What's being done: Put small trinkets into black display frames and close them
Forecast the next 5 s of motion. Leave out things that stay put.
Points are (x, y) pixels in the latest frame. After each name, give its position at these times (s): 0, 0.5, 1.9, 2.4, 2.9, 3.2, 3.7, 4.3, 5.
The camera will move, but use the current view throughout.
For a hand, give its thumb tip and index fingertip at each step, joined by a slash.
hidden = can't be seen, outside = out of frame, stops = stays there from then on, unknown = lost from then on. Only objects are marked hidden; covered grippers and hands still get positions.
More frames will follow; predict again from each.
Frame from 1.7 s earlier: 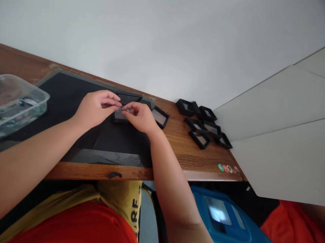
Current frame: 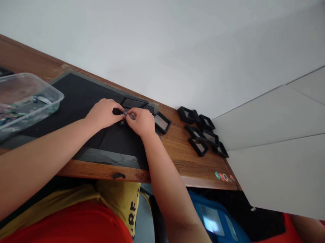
small white and pink trinket: (125, 113) (126, 113) (128, 109) (131, 108) (131, 108) (131, 107) (132, 108) (128, 108) (128, 113)
left hand: (125, 116)/(124, 113) (125, 114)/(123, 112) (126, 107)/(126, 108) (128, 109)/(130, 109) (129, 108)/(130, 109) (129, 106)/(129, 104) (130, 108)/(131, 106) (127, 104)/(130, 101) (130, 109)/(131, 103)
right hand: (127, 116)/(126, 116) (130, 118)/(131, 117) (130, 117)/(129, 115) (131, 109)/(130, 110) (129, 110)/(125, 108) (128, 107)/(128, 108) (130, 108)/(130, 110) (128, 112)/(129, 110) (122, 118)/(130, 111)

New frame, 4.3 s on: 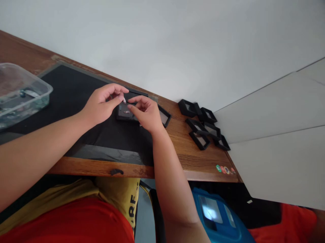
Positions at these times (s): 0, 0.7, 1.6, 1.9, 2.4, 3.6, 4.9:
small white and pink trinket: (124, 101) (125, 106) (123, 107) stops
left hand: (123, 96)/(127, 93) (127, 102)/(128, 96) (119, 107)/(118, 103) (118, 107)/(119, 105) (119, 108)/(118, 106) (122, 110)/(120, 107) (118, 108)/(117, 110)
right hand: (126, 105)/(126, 103) (118, 111)/(127, 104) (121, 109)/(123, 106) (124, 115)/(128, 110) (124, 113)/(127, 113) (126, 112)/(125, 108) (125, 114)/(125, 114)

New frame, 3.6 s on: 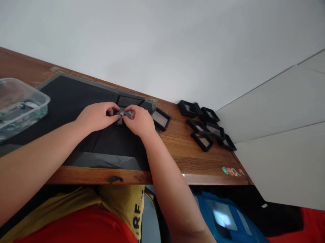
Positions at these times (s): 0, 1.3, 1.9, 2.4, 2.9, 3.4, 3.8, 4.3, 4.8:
small white and pink trinket: (121, 113) (121, 114) (123, 115) (124, 116) (126, 116) (125, 108) (126, 104) (124, 109) (124, 114)
left hand: (120, 116)/(118, 113) (116, 113)/(115, 115) (118, 117)/(118, 117) (123, 122)/(121, 120) (117, 115)/(118, 114) (119, 116)/(118, 114) (122, 111)/(122, 111) (123, 113)/(122, 114) (123, 114)/(123, 114)
right hand: (124, 117)/(122, 113) (123, 119)/(122, 119) (125, 118)/(126, 110) (127, 118)/(126, 106) (128, 117)/(124, 105) (128, 113)/(125, 98) (124, 105)/(130, 93) (123, 110)/(125, 91) (136, 102)/(132, 89)

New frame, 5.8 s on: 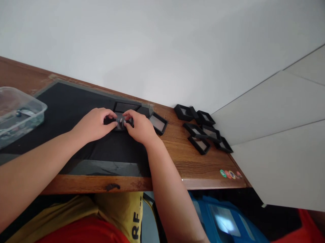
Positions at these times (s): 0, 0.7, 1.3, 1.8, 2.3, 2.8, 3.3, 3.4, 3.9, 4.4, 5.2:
small teal trinket: hidden hidden hidden (138, 122) (135, 121) (136, 121) (134, 121) (134, 122) (132, 125) (130, 124) (128, 123)
left hand: (117, 122)/(116, 119) (115, 121)/(116, 120) (116, 121)/(116, 120) (116, 121)/(116, 119) (113, 119)/(111, 113) (114, 121)/(113, 116) stops
right hand: (127, 124)/(122, 117) (131, 120)/(124, 116) (133, 122)/(126, 122) (145, 123)/(137, 120) (139, 124)/(134, 116) (138, 118)/(133, 113) (138, 122)/(133, 116) (139, 123)/(133, 117) (134, 128)/(130, 124) (132, 128)/(128, 124) (127, 125)/(127, 124)

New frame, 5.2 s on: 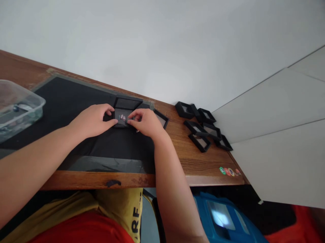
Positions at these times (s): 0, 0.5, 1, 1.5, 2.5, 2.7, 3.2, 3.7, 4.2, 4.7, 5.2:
left hand: (117, 119)/(114, 112) (116, 118)/(115, 114) (116, 118)/(114, 114) (117, 119)/(114, 114) (120, 117)/(115, 113) (122, 118)/(116, 113) (124, 118)/(117, 112) (125, 115)/(116, 111) (118, 112)/(117, 112) (120, 114)/(118, 112) (121, 115)/(118, 112)
right hand: (128, 122)/(127, 121) (134, 119)/(132, 121) (134, 123)/(132, 119) (132, 122)/(131, 119) (129, 122)/(128, 115) (129, 120)/(128, 114) (129, 117)/(128, 113) (128, 118)/(127, 113) (136, 128)/(141, 123) (133, 117)/(130, 116) (129, 117)/(126, 116)

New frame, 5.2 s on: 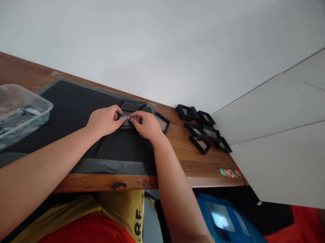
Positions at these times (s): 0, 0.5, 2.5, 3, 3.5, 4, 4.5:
open black hinged display frame: (131, 114) (131, 114) (140, 114) stops
right hand: (132, 120)/(129, 119) (140, 120)/(138, 116) (143, 112)/(141, 115) (141, 114)/(140, 116) (136, 116)/(135, 118) (128, 125)/(127, 120) (128, 122)/(128, 115)

